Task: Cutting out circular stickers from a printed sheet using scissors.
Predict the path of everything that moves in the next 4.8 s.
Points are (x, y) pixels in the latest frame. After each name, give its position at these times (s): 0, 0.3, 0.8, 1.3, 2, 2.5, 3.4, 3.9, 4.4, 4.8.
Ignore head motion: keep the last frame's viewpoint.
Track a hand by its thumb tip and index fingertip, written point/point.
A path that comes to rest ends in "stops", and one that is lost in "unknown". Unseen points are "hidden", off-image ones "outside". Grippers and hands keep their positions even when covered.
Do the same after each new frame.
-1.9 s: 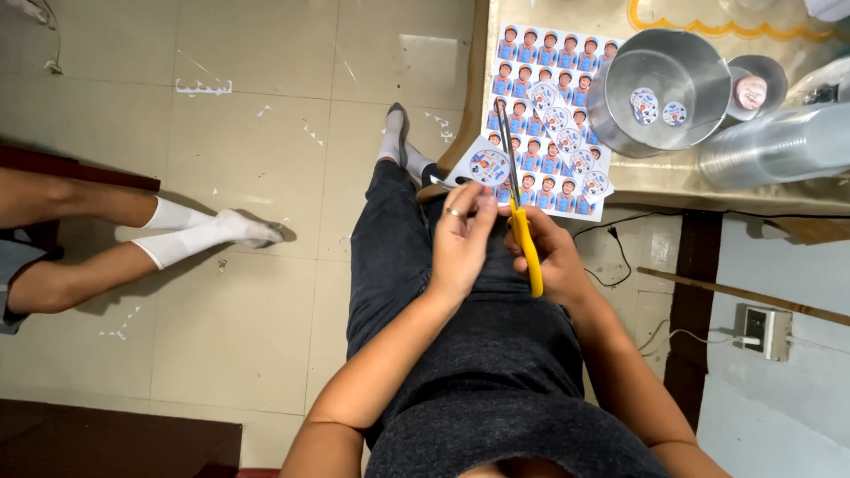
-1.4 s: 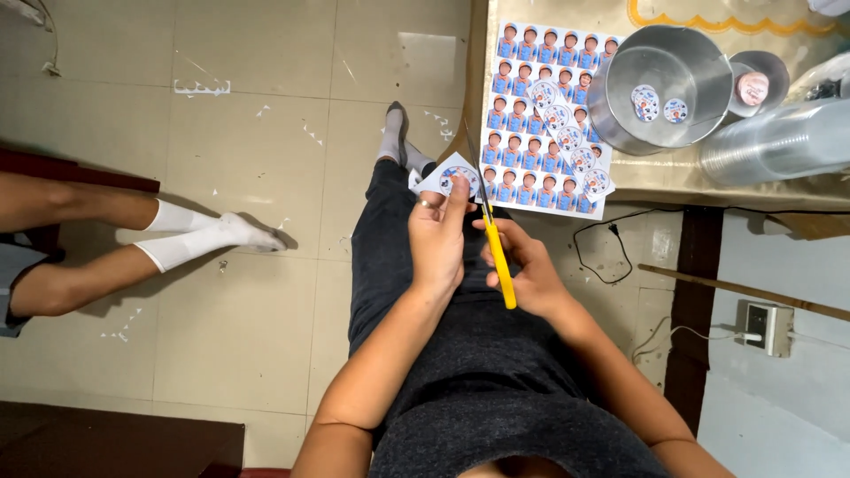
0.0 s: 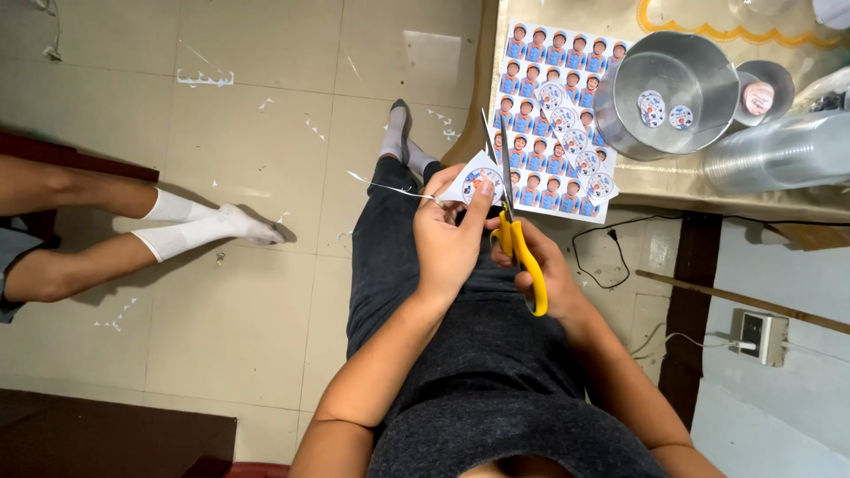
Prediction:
paper strip with round printed sticker: (478, 183) (478, 184) (478, 185) (476, 185) (495, 159) (470, 168) (480, 174) stops
left hand: (484, 186)/(474, 169) (487, 188)/(478, 172) (484, 189)/(481, 173) (482, 190)/(473, 173) (489, 200)/(491, 188) (480, 190)/(484, 190) (492, 196)/(493, 196) (492, 197)/(492, 203) (489, 200)/(489, 203) (485, 199)/(486, 200)
right hand: (527, 285)/(487, 225) (529, 284)/(493, 228) (524, 286)/(497, 231) (522, 284)/(501, 234) (511, 259)/(509, 217) (487, 274)/(487, 228) (511, 283)/(488, 228) (514, 285)/(492, 232) (516, 286)/(498, 236) (520, 286)/(499, 236)

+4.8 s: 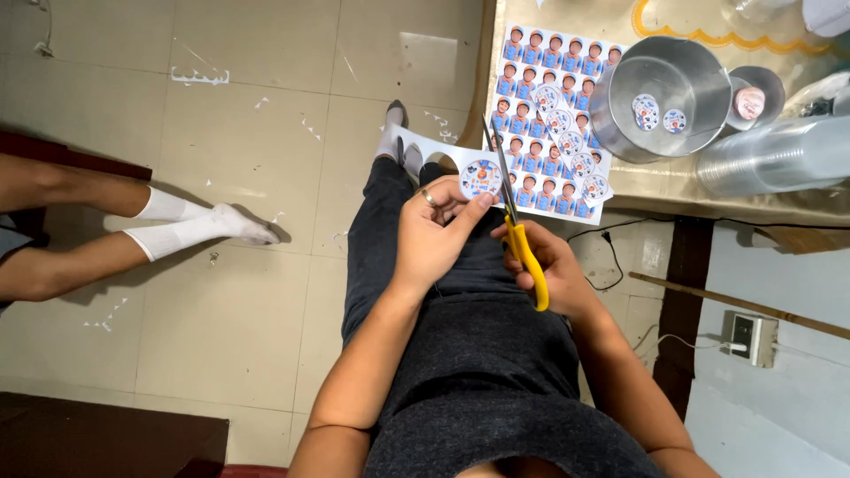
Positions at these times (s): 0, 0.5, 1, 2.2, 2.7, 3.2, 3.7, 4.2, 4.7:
left hand: (483, 199)/(484, 199) (480, 185)/(483, 178) (486, 191)/(488, 186) (487, 191)/(491, 189) (492, 195)/(495, 190) (494, 197)/(496, 192) (494, 198)/(498, 191) (498, 207)/(501, 203) (495, 193)/(499, 187)
right hand: (518, 285)/(497, 236) (485, 276)/(482, 229) (514, 284)/(484, 224) (510, 282)/(491, 222) (533, 282)/(496, 224) (534, 285)/(497, 219) (534, 285)/(501, 221) (543, 282)/(504, 221) (532, 282)/(503, 220)

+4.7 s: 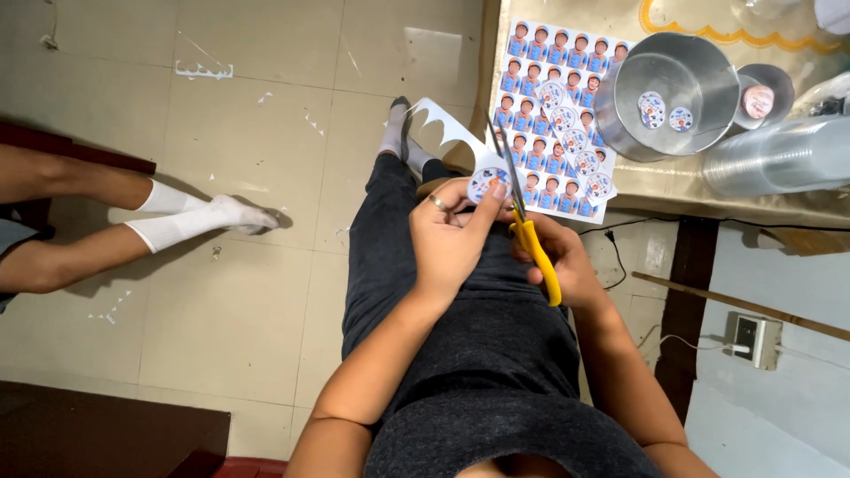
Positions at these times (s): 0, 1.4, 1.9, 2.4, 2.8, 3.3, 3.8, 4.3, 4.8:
paper strip with round printed sticker: (487, 178) (495, 184) (496, 186) (491, 186) (490, 186) (491, 186) (489, 190) (489, 190) (492, 197)
left hand: (495, 191)/(500, 185) (496, 193)/(501, 191) (497, 195)/(503, 193) (494, 193)/(500, 192) (493, 192)/(499, 190) (494, 193)/(500, 193) (494, 196)/(498, 196) (494, 196)/(500, 198) (497, 207)/(501, 211)
right hand: (532, 281)/(504, 218) (532, 288)/(503, 214) (526, 289)/(502, 213) (529, 285)/(505, 220) (529, 287)/(498, 217) (533, 289)/(501, 221) (531, 289)/(503, 225) (540, 283)/(505, 226) (552, 286)/(506, 233)

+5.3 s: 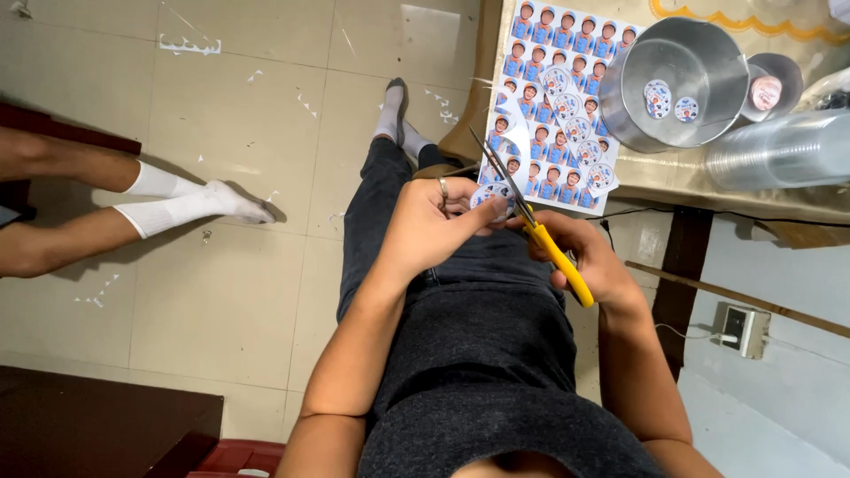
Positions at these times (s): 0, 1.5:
right hand: (555, 285)/(517, 229) (535, 281)/(511, 221)

